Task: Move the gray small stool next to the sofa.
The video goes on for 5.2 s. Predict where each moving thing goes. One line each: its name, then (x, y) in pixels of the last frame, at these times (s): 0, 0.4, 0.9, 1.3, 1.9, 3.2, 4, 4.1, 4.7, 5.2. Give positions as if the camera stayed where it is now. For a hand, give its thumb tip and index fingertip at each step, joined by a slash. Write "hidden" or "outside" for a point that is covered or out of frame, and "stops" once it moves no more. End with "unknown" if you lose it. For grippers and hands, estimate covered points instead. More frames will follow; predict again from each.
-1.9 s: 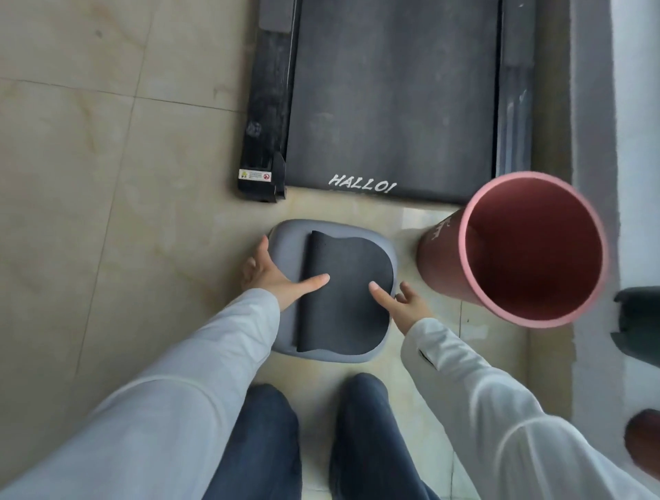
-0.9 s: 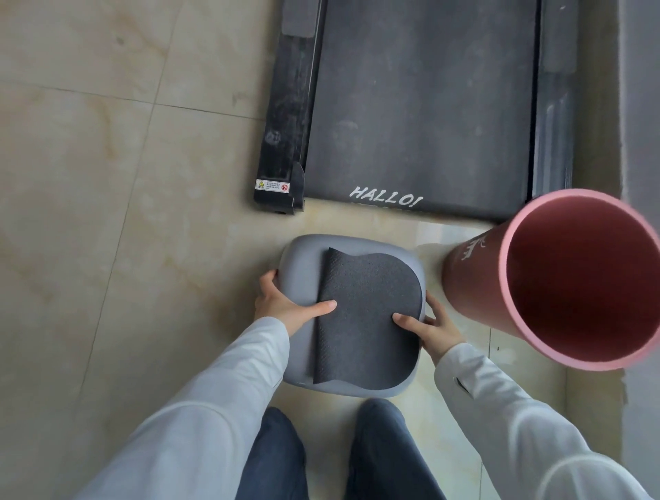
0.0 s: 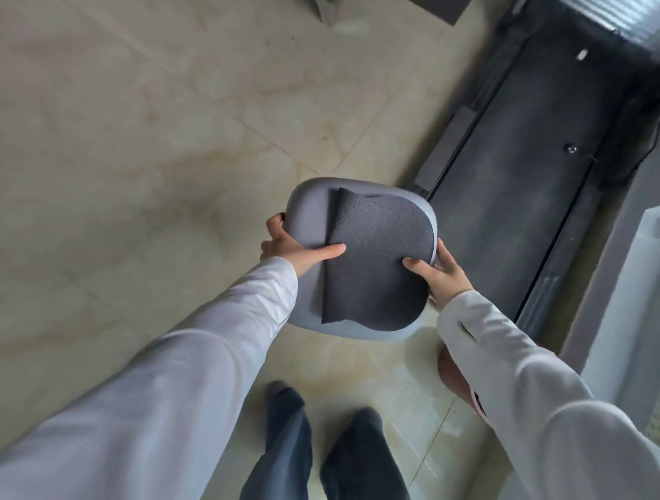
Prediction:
small gray plastic stool: (360, 258) (263, 169) (202, 23) outside outside outside outside outside outside outside
dark Hello Kitty mat: (377, 260) (282, 168) (219, 18) outside outside outside outside outside outside outside
left hand: (341, 245)/(285, 216) (247, 160)/(187, 143) (185, 24)/(133, 35) outside outside outside outside outside outside outside
right hand: (397, 259)/(420, 236) (311, 164)/(344, 146) (248, 28)/(268, 25) outside outside outside outside outside outside outside/(224, 10)

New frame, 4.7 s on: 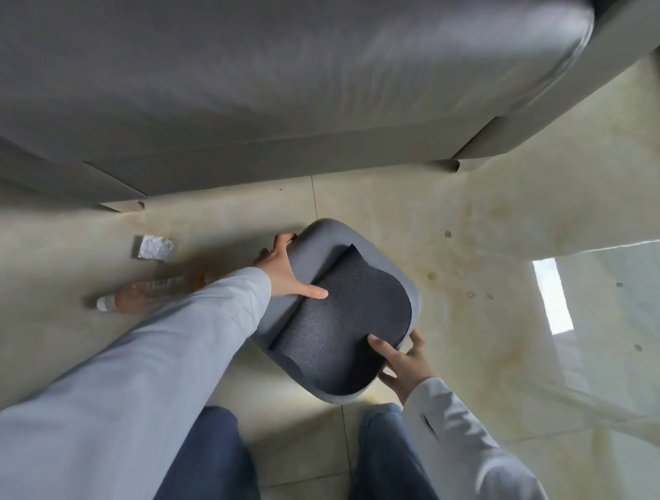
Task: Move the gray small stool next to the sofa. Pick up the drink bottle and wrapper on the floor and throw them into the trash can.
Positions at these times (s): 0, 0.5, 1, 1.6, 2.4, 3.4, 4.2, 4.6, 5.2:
small gray plastic stool: (335, 310) (332, 307) (333, 307) (334, 303) (335, 297) (316, 323) stops
dark Hello Kitty mat: (343, 322) (338, 315) (338, 314) (344, 304) (340, 290) (324, 323) stops
orange-labeled drink bottle: (155, 293) (155, 293) (155, 293) (155, 293) (155, 293) (155, 293) (164, 294) (162, 293) (48, 292)
crinkled white wrapper: (155, 247) (155, 247) (155, 247) (155, 247) (155, 247) (155, 247) (158, 247) (166, 248) (95, 240)
left hand: (325, 293)/(290, 235) (324, 287)/(299, 229) (328, 285)/(303, 228) (317, 284)/(268, 240) (305, 287)/(249, 277) (73, 319)/(41, 345) (143, 287)/(156, 309) (147, 284)/(154, 294) (25, 284)/(34, 288)
right hand: (369, 337)/(394, 321) (357, 333)/(385, 322) (363, 328)/(392, 322) (370, 307)/(399, 288) (359, 281)/(376, 252) (148, 255)/(200, 211) (161, 249)/(191, 255) (174, 249)/(195, 248) (103, 242)/(131, 253)

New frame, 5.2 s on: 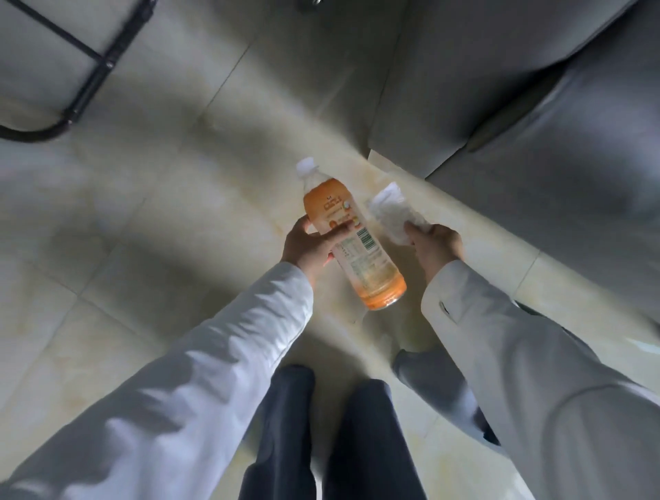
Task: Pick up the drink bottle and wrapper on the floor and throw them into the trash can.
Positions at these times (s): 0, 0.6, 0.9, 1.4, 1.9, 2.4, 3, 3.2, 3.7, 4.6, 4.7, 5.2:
orange-labeled drink bottle: (352, 237) hidden hidden hidden hidden hidden hidden hidden hidden hidden hidden outside
crinkled white wrapper: (397, 212) outside hidden hidden hidden hidden hidden hidden hidden hidden hidden outside
right hand: (405, 222)/(404, 237) outside unknown

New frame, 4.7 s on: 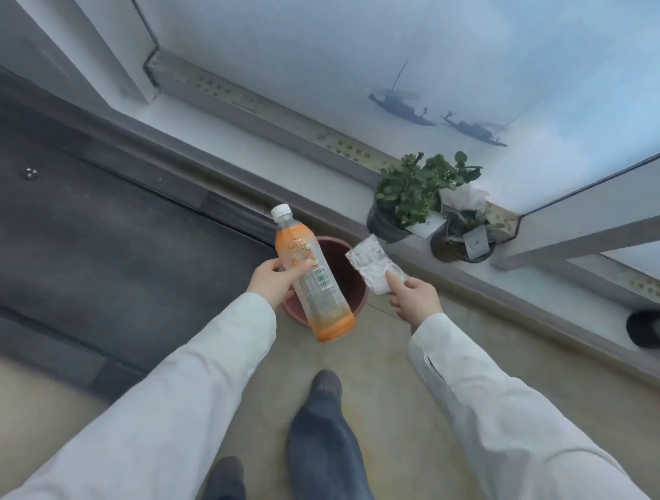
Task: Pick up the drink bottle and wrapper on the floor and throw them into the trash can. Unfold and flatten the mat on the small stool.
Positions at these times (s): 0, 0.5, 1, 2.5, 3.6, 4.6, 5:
orange-labeled drink bottle: (313, 274) (312, 275) (323, 288) hidden hidden hidden hidden
crinkled white wrapper: (374, 264) (355, 284) (329, 271) hidden hidden hidden hidden
left hand: (314, 263)/(304, 262) (315, 272)/(296, 267) (311, 276)/(284, 273) outside unknown
right hand: (385, 273)/(387, 290) (361, 289)/(358, 299) (358, 285)/(362, 290) outside unknown

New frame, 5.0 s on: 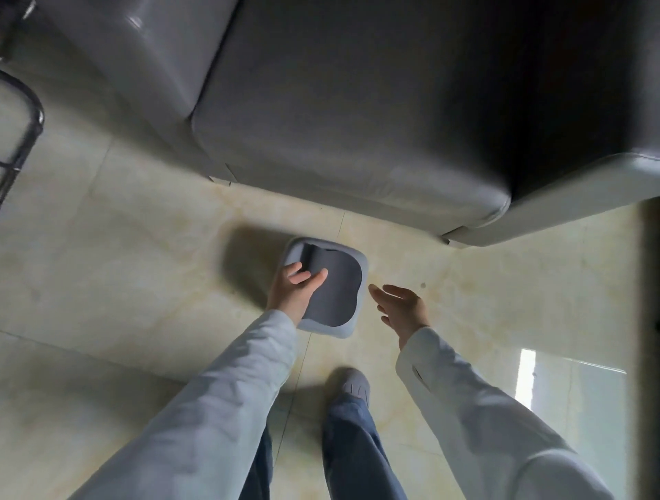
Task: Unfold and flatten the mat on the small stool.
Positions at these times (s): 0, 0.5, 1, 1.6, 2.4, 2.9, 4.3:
dark Hello Kitty mat: (331, 285) (331, 285) (331, 285) (331, 286) (332, 286) (319, 277) (320, 287)
left hand: (328, 271)/(304, 266) (320, 272)/(302, 265) (323, 277)/(311, 268) (329, 283)/(318, 273) (322, 276)/(319, 281) (285, 261)/(285, 265) (315, 287)/(320, 266)
right hand: (366, 284)/(377, 287) (347, 303)/(359, 306) (346, 298)/(350, 299) (352, 291)/(351, 296) (355, 287)/(356, 290) (358, 285)/(362, 287) (324, 281)/(330, 267)

